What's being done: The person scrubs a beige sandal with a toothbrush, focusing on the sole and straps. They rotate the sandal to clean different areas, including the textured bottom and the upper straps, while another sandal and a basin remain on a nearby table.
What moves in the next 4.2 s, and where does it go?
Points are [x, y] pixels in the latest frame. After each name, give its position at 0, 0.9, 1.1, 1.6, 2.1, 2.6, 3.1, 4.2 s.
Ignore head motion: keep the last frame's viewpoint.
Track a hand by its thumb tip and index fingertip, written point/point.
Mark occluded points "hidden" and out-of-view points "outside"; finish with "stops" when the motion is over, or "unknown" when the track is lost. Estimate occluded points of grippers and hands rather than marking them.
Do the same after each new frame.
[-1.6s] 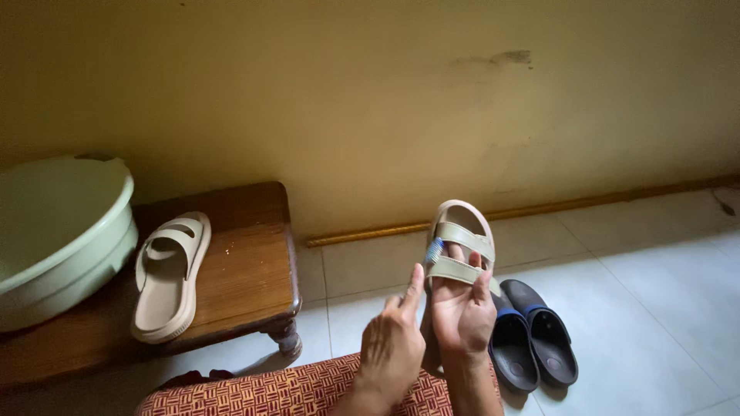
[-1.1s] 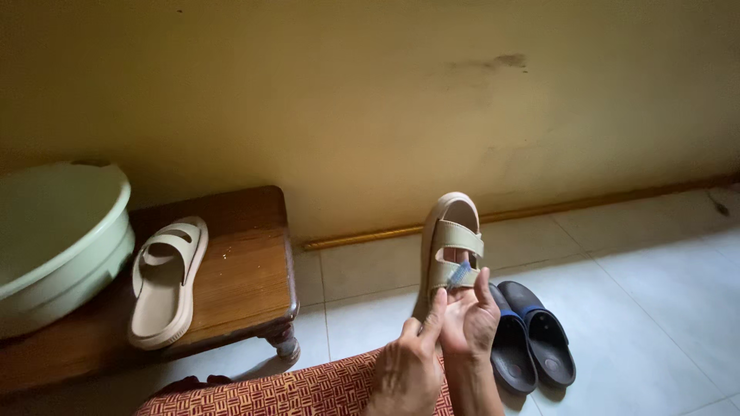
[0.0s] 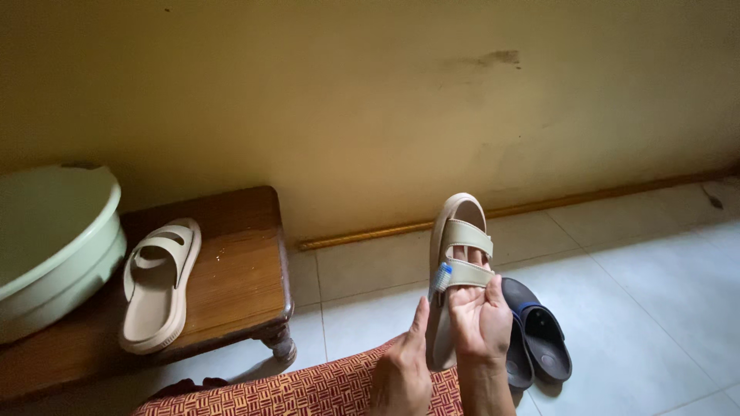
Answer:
beige two-strap sandal: [460, 274] [462, 274] [466, 275] [456, 284] [455, 291] [455, 294] [448, 293] [456, 296]
blue toothbrush: [429, 300] [426, 293] [434, 305] [418, 272] [425, 272] [416, 283] [408, 265] [418, 272]
left hand: [417, 335]/[418, 289] [421, 340]/[417, 299] [420, 335]/[427, 295] [406, 313]/[410, 272] [407, 320]/[415, 274] [393, 329]/[410, 276] [392, 325]/[407, 271] [399, 328]/[408, 274]
right hand: [501, 272]/[480, 243] [503, 274]/[478, 248] [510, 273]/[487, 250] [492, 269]/[466, 248] [485, 272]/[471, 263] [474, 277]/[464, 250] [463, 276]/[447, 242] [473, 290]/[440, 264]

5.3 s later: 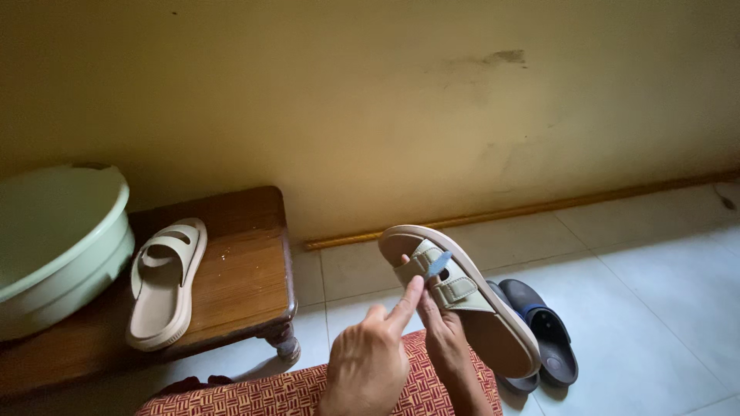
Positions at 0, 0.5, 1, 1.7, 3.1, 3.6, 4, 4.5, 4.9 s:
beige two-strap sandal: [465, 296] [467, 294] [465, 293] [455, 294] [441, 266] [437, 269] [430, 273] stops
blue toothbrush: [420, 282] [408, 261] [415, 274] [421, 291] [416, 287] [408, 288] [397, 282] [408, 285] [406, 282]
left hand: [390, 327]/[413, 272] [378, 321]/[404, 262] [378, 324]/[411, 265] [390, 343]/[413, 291] [399, 334]/[407, 285] [398, 329]/[403, 286] [386, 333]/[391, 282] [388, 332]/[404, 285] [372, 325]/[398, 283]
right hand: [425, 290]/[414, 269] [421, 290]/[421, 264] [422, 291]/[418, 267] [497, 281]/[423, 249] [531, 263]/[459, 224] [531, 259]/[452, 228] [510, 260]/[437, 226] [487, 266]/[429, 231] [433, 271]/[412, 239]

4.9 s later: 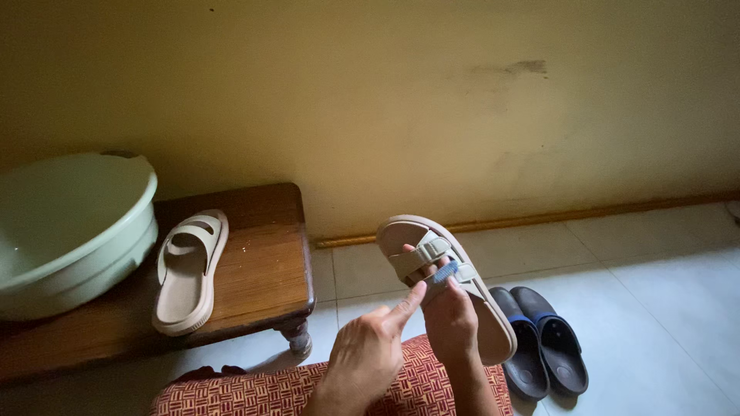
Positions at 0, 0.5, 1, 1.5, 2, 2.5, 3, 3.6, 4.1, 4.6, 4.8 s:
beige two-strap sandal: [453, 283] [460, 288] [466, 295] [467, 293] [465, 295] stops
blue toothbrush: [424, 287] [417, 282] [435, 289] [424, 294] [436, 297] [423, 295] [428, 290] [418, 292] [438, 318] [411, 288] [415, 293]
left hand: [389, 328]/[416, 288] [384, 323]/[413, 276] [391, 329]/[424, 286] [389, 335]/[417, 289] [394, 341]/[423, 300] [392, 337]/[420, 290] [390, 337]/[418, 294] [382, 338]/[413, 288] [383, 350]/[431, 307] [380, 336]/[406, 287] [384, 342]/[409, 293]
right hand: [453, 278]/[432, 244] [418, 298]/[411, 297] [408, 297]/[414, 304] [414, 293]/[413, 303] [411, 292]/[411, 299] [414, 295]/[411, 307] [410, 298]/[409, 308] [415, 295]/[419, 272] [407, 301]/[407, 311] [416, 297]/[411, 304] [418, 297]/[411, 307]

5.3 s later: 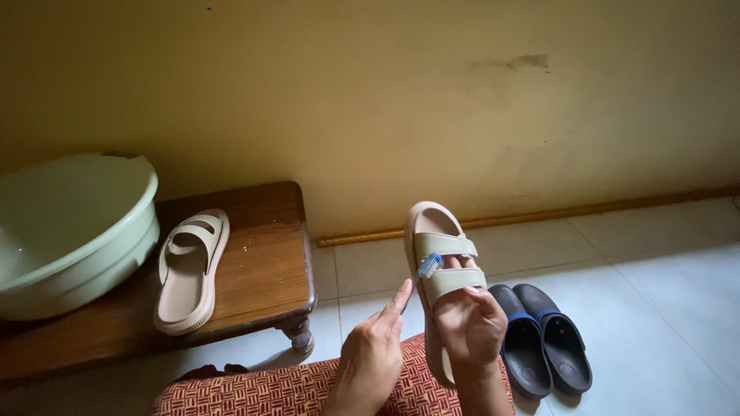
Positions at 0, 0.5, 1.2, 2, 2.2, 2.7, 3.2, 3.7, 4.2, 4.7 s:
beige two-strap sandal: [446, 285] [440, 296] [448, 273] [466, 285] [476, 286] [474, 289] [459, 293] stops
blue toothbrush: [412, 285] [410, 276] [431, 263] [449, 274] [449, 295] [444, 264] [438, 245] [444, 260] [436, 266] [441, 274]
left hand: [400, 318]/[406, 278] [440, 308]/[429, 283] [438, 276]/[433, 266] [422, 314]/[443, 272] [418, 326]/[445, 287] [416, 298]/[436, 260] [410, 283]/[430, 248] [417, 294]/[438, 251] [413, 311]/[430, 264] [416, 311]/[435, 267]
right hand: [473, 291]/[455, 242] [471, 278]/[452, 264] [437, 317]/[440, 287] [489, 313]/[476, 283] [497, 310]/[481, 278] [505, 317]/[481, 282] [493, 325]/[463, 284] [491, 323]/[468, 284] [495, 316]/[475, 282] [486, 316]/[469, 284]

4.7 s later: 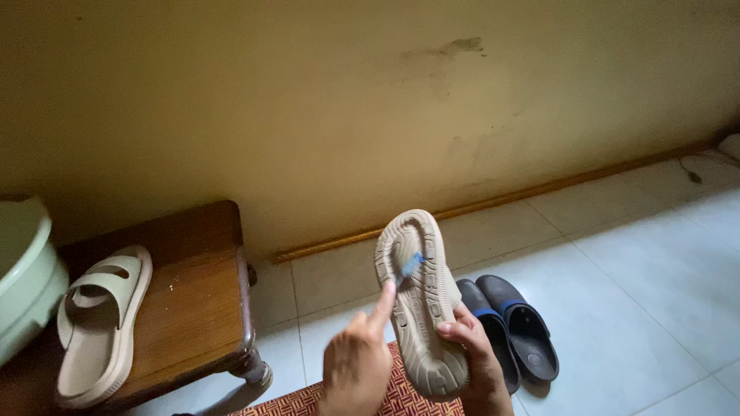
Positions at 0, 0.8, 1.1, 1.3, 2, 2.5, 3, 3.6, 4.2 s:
beige two-strap sandal: [421, 302] [428, 297] [429, 292] [422, 292] [432, 293] [426, 294] [428, 292] [434, 291] [426, 299]
blue toothbrush: [394, 284] [406, 318] [402, 321] [391, 294] [408, 320] [400, 310] [383, 294] [401, 326] [380, 301]
left hand: [371, 328]/[387, 277] [377, 357]/[397, 310] [371, 367]/[397, 312] [365, 348]/[383, 296] [376, 362]/[403, 316] [368, 357]/[393, 306] [358, 350]/[376, 298] [378, 365]/[394, 320] [355, 354]/[375, 302]
right hand: [442, 323]/[426, 290] [459, 298]/[432, 289] [453, 314]/[437, 278] [451, 322]/[429, 282] [459, 317]/[436, 280] [457, 315]/[430, 281] [463, 317]/[428, 294] [465, 313]/[436, 288] [457, 322]/[429, 290]

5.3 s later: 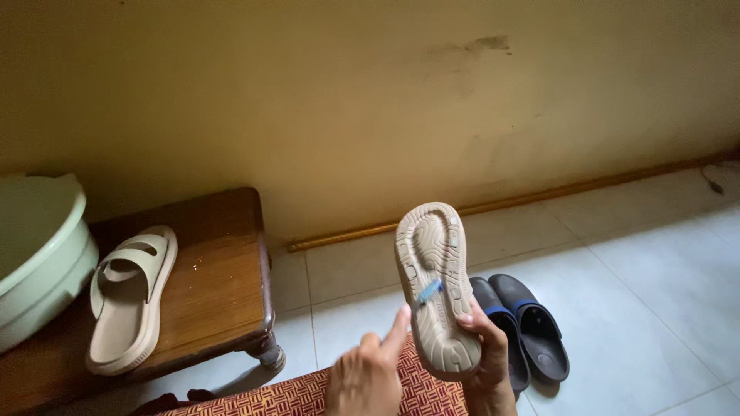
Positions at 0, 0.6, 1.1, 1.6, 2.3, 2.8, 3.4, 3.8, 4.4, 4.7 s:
beige two-strap sandal: [437, 290] [444, 284] [466, 277] [470, 277] [455, 281] [444, 280] [423, 288] [424, 292] [413, 299] [425, 298]
blue toothbrush: [410, 309] [421, 309] [437, 331] [431, 327] [429, 317] [410, 307] [404, 283] [408, 298] [409, 285] [407, 297]
left hand: [377, 352]/[402, 304] [395, 354]/[413, 303] [421, 367]/[425, 331] [424, 369]/[418, 330] [402, 356]/[424, 311] [378, 348]/[402, 301] [379, 330]/[396, 279] [384, 332]/[404, 288] [378, 338]/[403, 287] [381, 333]/[400, 296]
right hand: [467, 317]/[443, 280] [468, 313]/[452, 276] [480, 306]/[466, 274] [482, 309]/[475, 274] [476, 309]/[459, 276] [462, 310]/[450, 273] [452, 322]/[430, 280] [433, 315]/[431, 293] [430, 322]/[425, 299] [437, 307]/[433, 298]

